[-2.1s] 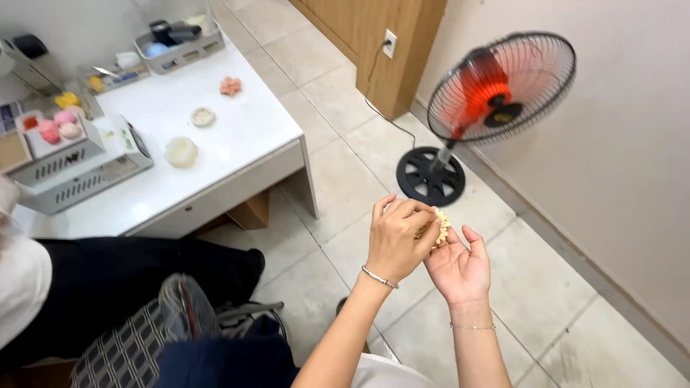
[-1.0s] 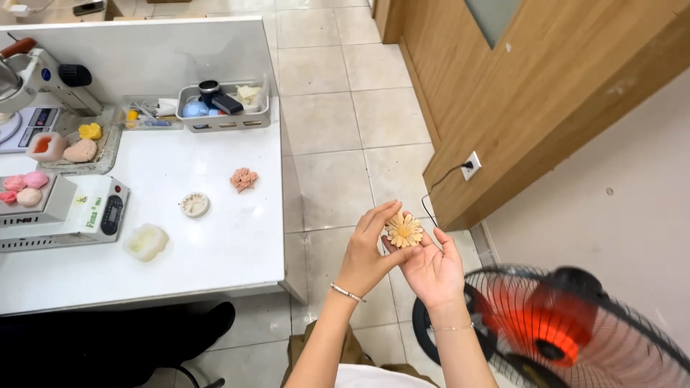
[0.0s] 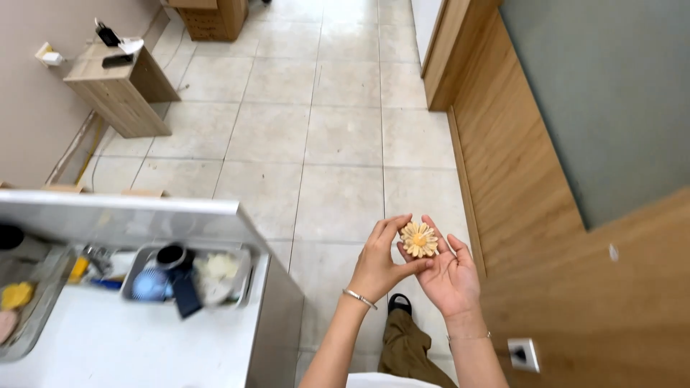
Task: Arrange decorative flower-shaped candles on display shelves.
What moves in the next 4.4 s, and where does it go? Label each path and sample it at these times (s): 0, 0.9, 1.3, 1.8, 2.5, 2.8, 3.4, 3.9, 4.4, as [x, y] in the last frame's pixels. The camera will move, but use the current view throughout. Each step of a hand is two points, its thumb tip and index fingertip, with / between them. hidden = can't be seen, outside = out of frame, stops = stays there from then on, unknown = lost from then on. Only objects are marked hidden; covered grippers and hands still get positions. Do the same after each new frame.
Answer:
orange daisy candle: [419, 239] [418, 20] outside outside outside outside outside outside outside
left hand: [429, 263]/[408, 215] [425, 33]/[412, 18] outside outside outside outside outside outside outside
right hand: [450, 236]/[423, 216] [435, 30]/[416, 29] outside outside outside outside outside outside outside

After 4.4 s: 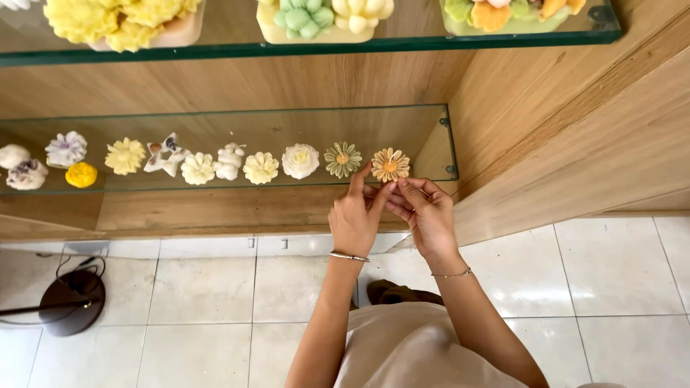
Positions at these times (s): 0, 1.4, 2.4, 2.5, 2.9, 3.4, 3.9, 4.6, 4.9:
left hand: [392, 186]/[370, 166] [531, 273]/[528, 253] outside outside outside outside outside outside outside
right hand: [407, 182]/[400, 181] [594, 311]/[571, 290] outside outside outside outside outside outside outside

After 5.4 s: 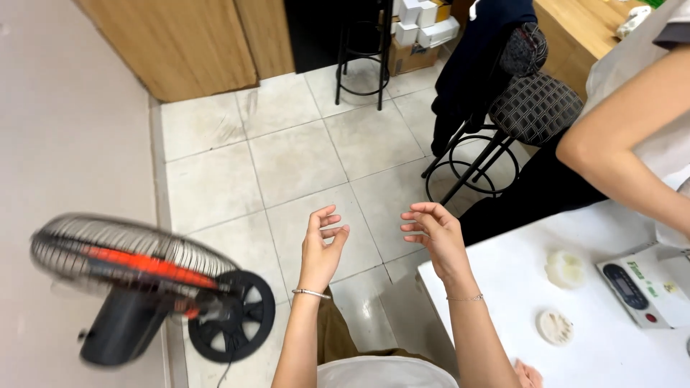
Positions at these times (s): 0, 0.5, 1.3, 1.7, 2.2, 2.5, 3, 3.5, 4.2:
left hand: [346, 228]/[333, 209] [355, 84]/[354, 73] outside outside outside outside outside outside outside
right hand: [419, 212]/[413, 209] [404, 85]/[400, 84] outside outside outside outside outside outside outside

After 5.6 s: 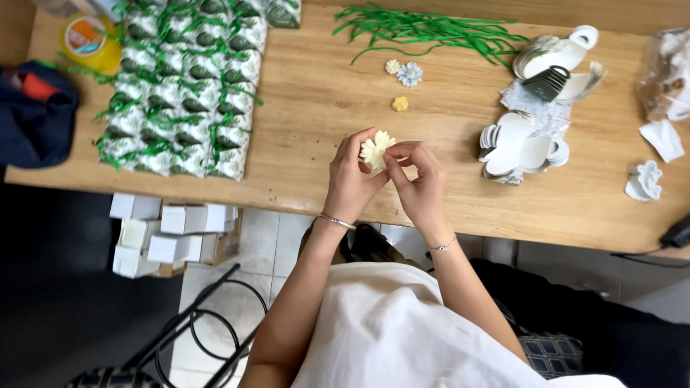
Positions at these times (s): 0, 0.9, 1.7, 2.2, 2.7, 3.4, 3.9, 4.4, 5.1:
cream daisy candle: [377, 150] [261, 314] outside outside outside outside outside outside outside
left hand: [392, 167]/[375, 129] [289, 317]/[242, 298] outside outside outside outside outside outside outside
right hand: [386, 158]/[389, 153] [306, 253]/[280, 239] outside outside outside outside outside outside outside

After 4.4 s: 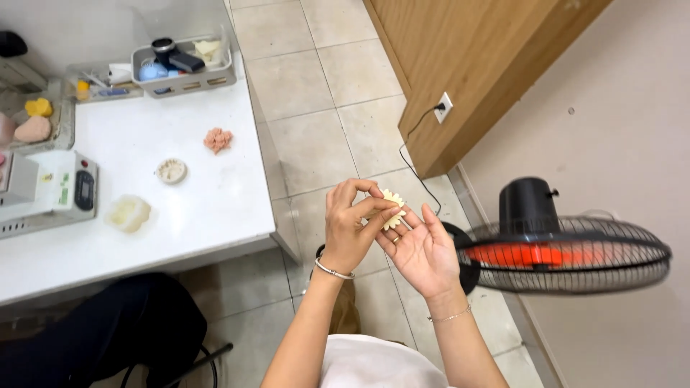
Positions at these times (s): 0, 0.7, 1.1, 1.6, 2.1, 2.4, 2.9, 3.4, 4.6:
cream daisy candle: [389, 209] [352, 0] outside outside outside outside outside outside outside
left hand: [395, 212]/[390, 206] outside outside outside outside outside outside outside outside
right hand: [427, 205]/[393, 199] outside outside outside outside outside outside outside outside

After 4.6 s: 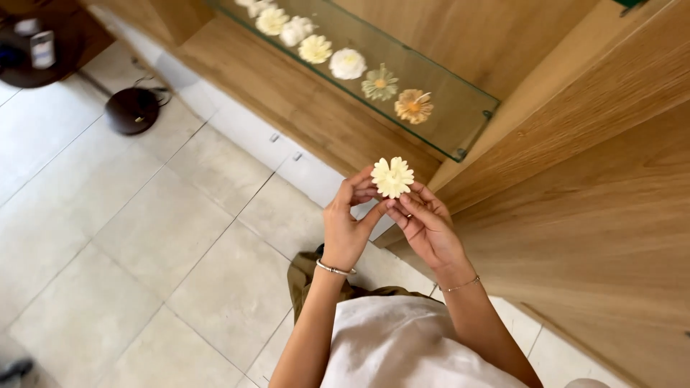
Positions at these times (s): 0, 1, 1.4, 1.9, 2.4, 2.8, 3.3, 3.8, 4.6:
cream daisy candle: [392, 177] [440, 133] [445, 128] [445, 128] [445, 128] hidden hidden hidden hidden
left hand: [390, 202]/[370, 166] [417, 142]/[420, 125] [407, 144]/[404, 134] [419, 174]/[422, 163] [510, 372]/[521, 364] outside outside outside outside
right hand: [409, 198]/[406, 183] [430, 159]/[433, 158] [435, 152]/[431, 156] [433, 218]/[429, 208] outside outside outside outside outside

